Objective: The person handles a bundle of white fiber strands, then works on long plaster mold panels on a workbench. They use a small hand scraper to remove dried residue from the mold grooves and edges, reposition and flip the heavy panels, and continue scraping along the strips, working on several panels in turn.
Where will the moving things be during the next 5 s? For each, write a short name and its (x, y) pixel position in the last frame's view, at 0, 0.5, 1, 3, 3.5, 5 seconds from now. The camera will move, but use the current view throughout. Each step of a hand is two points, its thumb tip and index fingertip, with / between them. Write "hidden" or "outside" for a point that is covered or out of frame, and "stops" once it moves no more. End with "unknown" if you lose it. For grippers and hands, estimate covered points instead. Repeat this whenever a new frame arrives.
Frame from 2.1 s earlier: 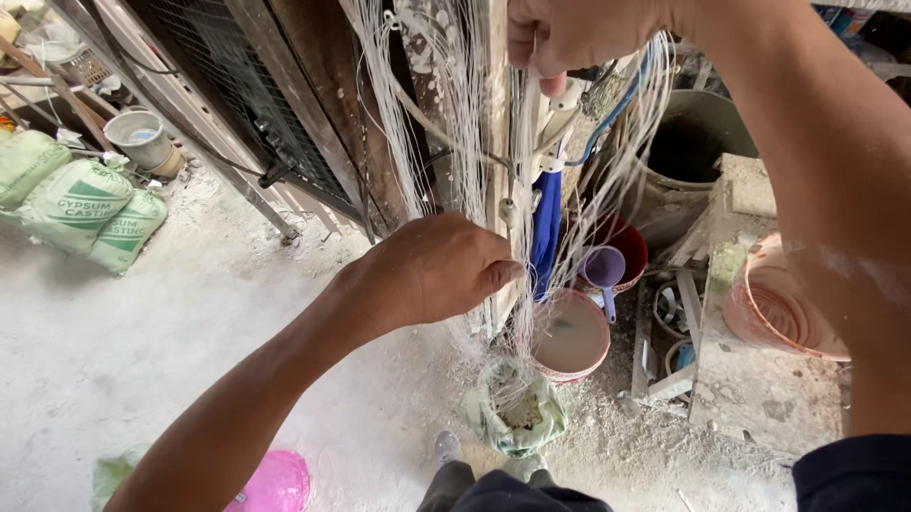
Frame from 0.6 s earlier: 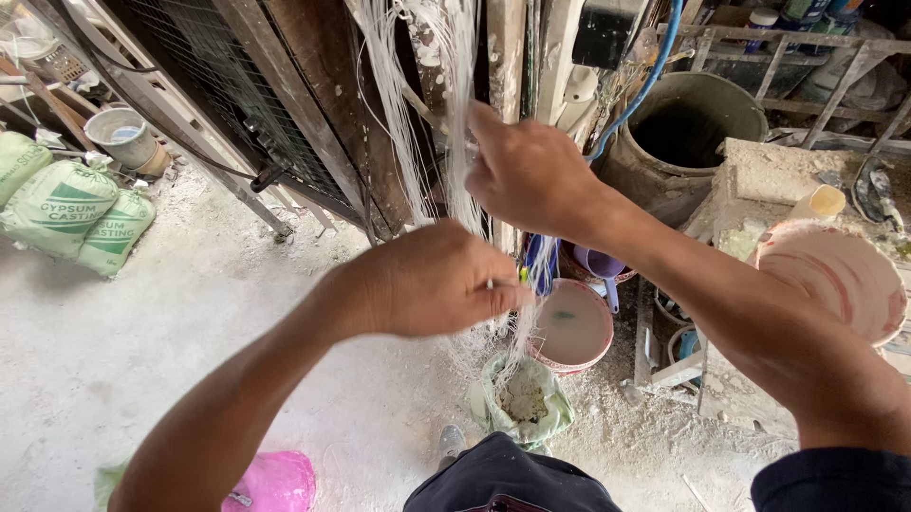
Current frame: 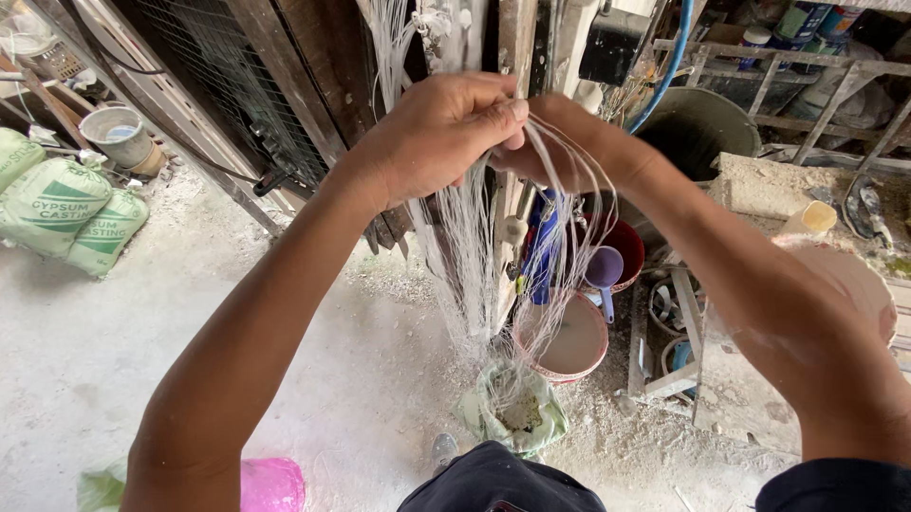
bundle of white fiber strands: (552, 185) (539, 173) (535, 179) (569, 108) (551, 170) hidden
left hand: (518, 112)/(512, 147) (498, 130)/(482, 155) (500, 125)/(482, 147) (598, 122)/(579, 100) (570, 283)/(535, 235) (492, 482)/(486, 455)
right hand: (498, 144)/(506, 152) (510, 50)/(507, 43) (569, 4)/(563, 13) unknown

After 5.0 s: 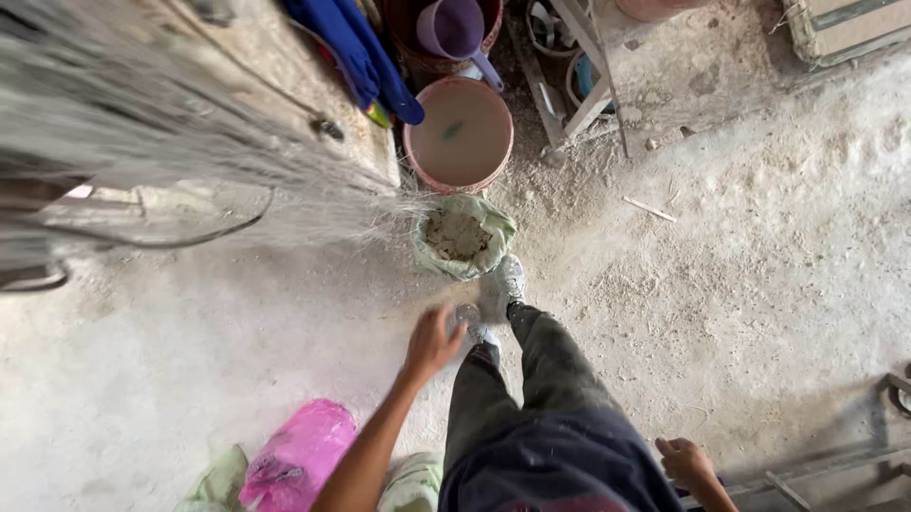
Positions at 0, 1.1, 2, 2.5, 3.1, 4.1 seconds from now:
open green sack of plaster scraps: (461, 236) (462, 226) (474, 233) (469, 219) (475, 210) (475, 210)
plaster-coated orange bucket: (658, 7) (658, 7) (658, 7) (658, 7) (658, 7) outside
left hand: (467, 324)/(450, 304) (426, 217)/(402, 222) (428, 238)/(419, 248) (441, 232)/(412, 229) (479, 275)/(509, 272) outside
right hand: (645, 424)/(647, 435) (508, 225)/(512, 225) (524, 226)/(520, 220) (489, 205)/(507, 179) (498, 283)/(497, 276) (831, 283)/(815, 291)

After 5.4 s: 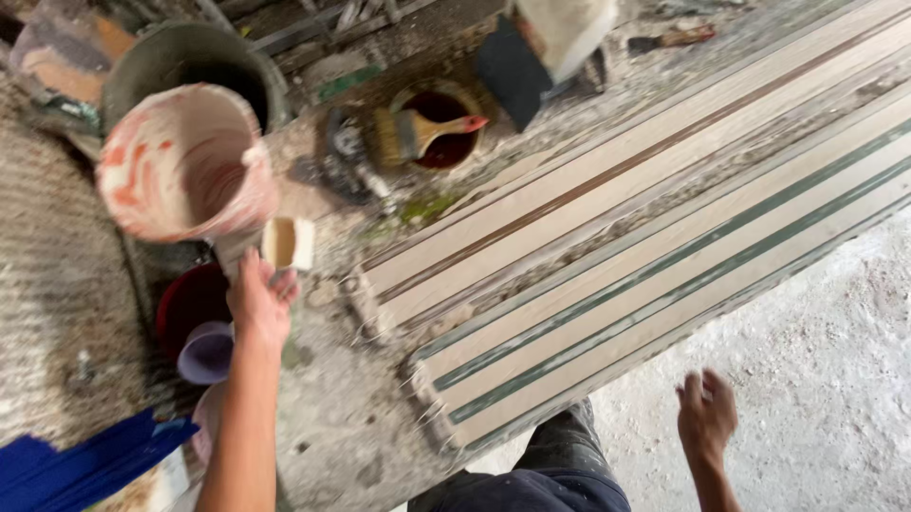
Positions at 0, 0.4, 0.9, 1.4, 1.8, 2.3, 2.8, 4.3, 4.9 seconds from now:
dark-bladed scraper with wooden handle: (672, 38) (672, 38) (667, 32) (685, 39) (715, 285) (583, 314) (373, 461) (311, 461) (320, 474)
putty knife with white crusted handle: (359, 159) (359, 159) (359, 159) (359, 159) (353, 164) (362, 347) (346, 448) (361, 438) (370, 452)
left hand: (252, 250)/(259, 258) (473, 306)/(470, 313) (508, 295)/(493, 298) (449, 210)/(441, 223) (381, 175)/(352, 172) (392, 370)/(384, 363) (383, 468)/(348, 459) (396, 458)/(370, 438) (372, 460)/(397, 465)
right hand: (689, 367)/(701, 364) (675, 85)/(676, 74) (664, 38)/(660, 27) (680, 65)/(687, 58) (707, 300)/(698, 318) (586, 334)/(579, 331) (382, 469)/(367, 435) (329, 468)/(333, 432) (342, 462)/(345, 427)

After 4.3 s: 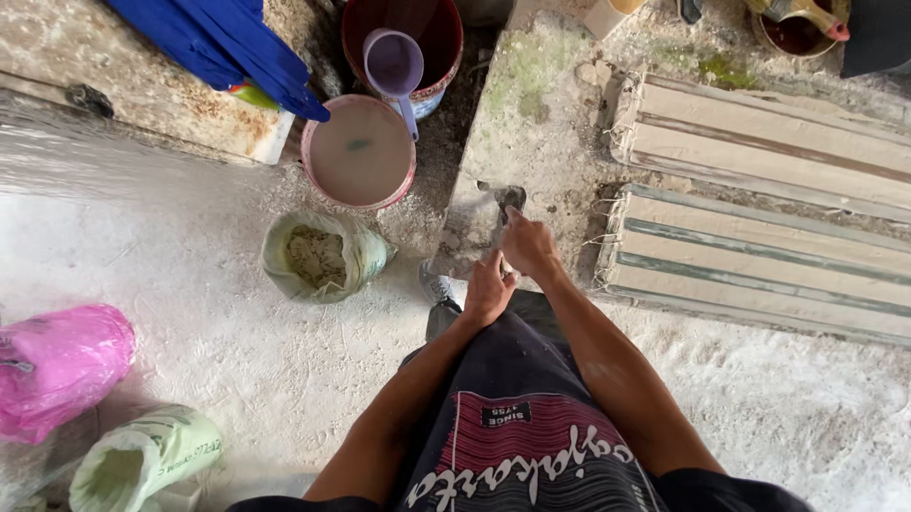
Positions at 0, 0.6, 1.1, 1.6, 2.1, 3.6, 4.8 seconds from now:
dark-bladed scraper with wooden handle: (514, 210) (532, 223) (530, 261) (526, 229) (522, 247) (506, 276) (712, 253)
putty knife with white crusted handle: (504, 235) (512, 249) (514, 245) (507, 250) (510, 240) (487, 273) (691, 206)
left hand: (517, 271)/(503, 242) (508, 256)/(513, 277) (518, 262)/(522, 288) (516, 259)/(520, 288) (514, 259)/(516, 288) (473, 278)/(461, 306) (627, 240)/(631, 240)
right hand: (496, 233)/(504, 210) (527, 233)/(530, 211) (522, 244)/(528, 226) (509, 249)/(515, 226) (509, 252)/(515, 225) (513, 272)/(509, 273) (676, 263)/(672, 256)

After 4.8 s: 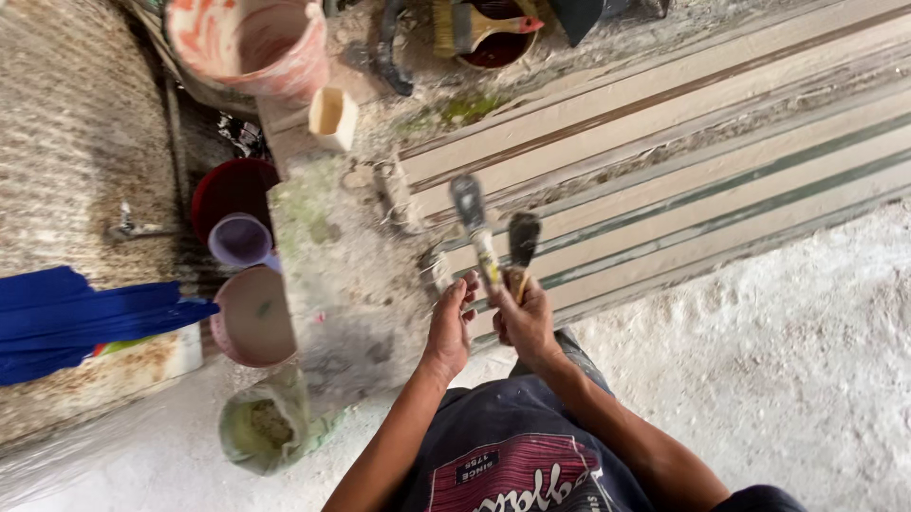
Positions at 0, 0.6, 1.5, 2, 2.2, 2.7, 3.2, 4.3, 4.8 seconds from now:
dark-bladed scraper with wooden handle: (521, 259) outside (591, 232) (574, 314) (532, 333) (572, 315) (559, 316) (524, 342) (553, 325)
putty knife with white crusted handle: (477, 230) outside hidden hidden hidden hidden hidden hidden hidden
left hand: (460, 281)/(474, 274) (539, 245)/(535, 242) (429, 333)/(417, 335) (436, 336)/(421, 331) (439, 341)/(423, 332) (440, 365)/(428, 358) (459, 368)/(449, 361) stops
right hand: (500, 283)/(501, 275) (689, 9)/(693, 12) (600, 234)/(589, 241) (574, 313)/(549, 304) (536, 336)/(514, 310) (594, 322)/(558, 313) (578, 327)/(542, 311) (525, 349)/(512, 349) (550, 330)/(534, 322)

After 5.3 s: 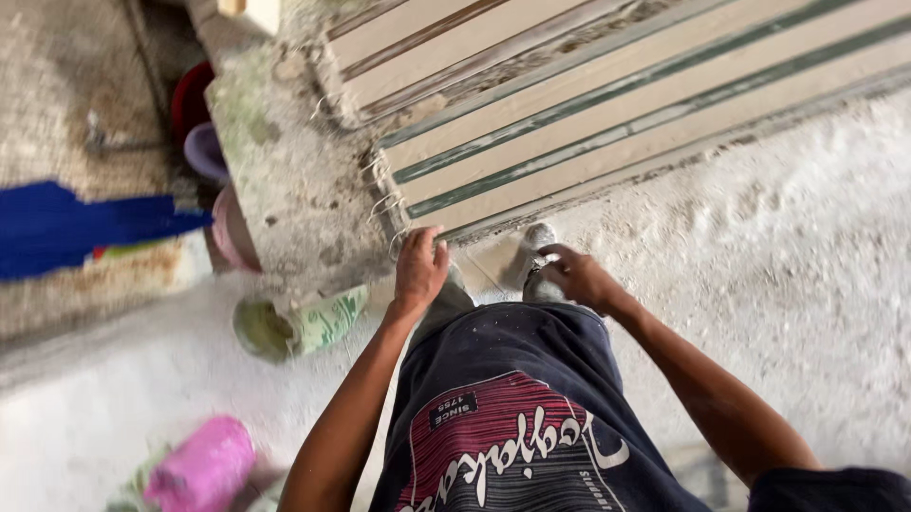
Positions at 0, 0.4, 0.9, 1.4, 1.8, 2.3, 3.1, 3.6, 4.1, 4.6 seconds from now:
dark-bladed scraper with wooden handle: (544, 265) (534, 241) (579, 224) (755, 175) (712, 169) (769, 141) (899, 125) (762, 177) (847, 129) (880, 124)
left hand: (449, 232)/(444, 212) (465, 283)/(472, 250) (462, 284)/(464, 264) (558, 236)/(569, 191) (613, 215)/(665, 148) (614, 212)/(673, 153) (733, 186)/(779, 97) (822, 121)/(858, 36) (782, 167)/(779, 105) (727, 212)/(702, 166)
right hand: (535, 265)/(531, 245) (536, 229)/(534, 220) (574, 212)/(590, 201) (761, 163)/(762, 149) (706, 173)/(720, 156) (766, 145)/(771, 136) (908, 115)/(877, 126) (779, 155)/(767, 161) (843, 113)/(816, 132) (869, 104)/(843, 130)

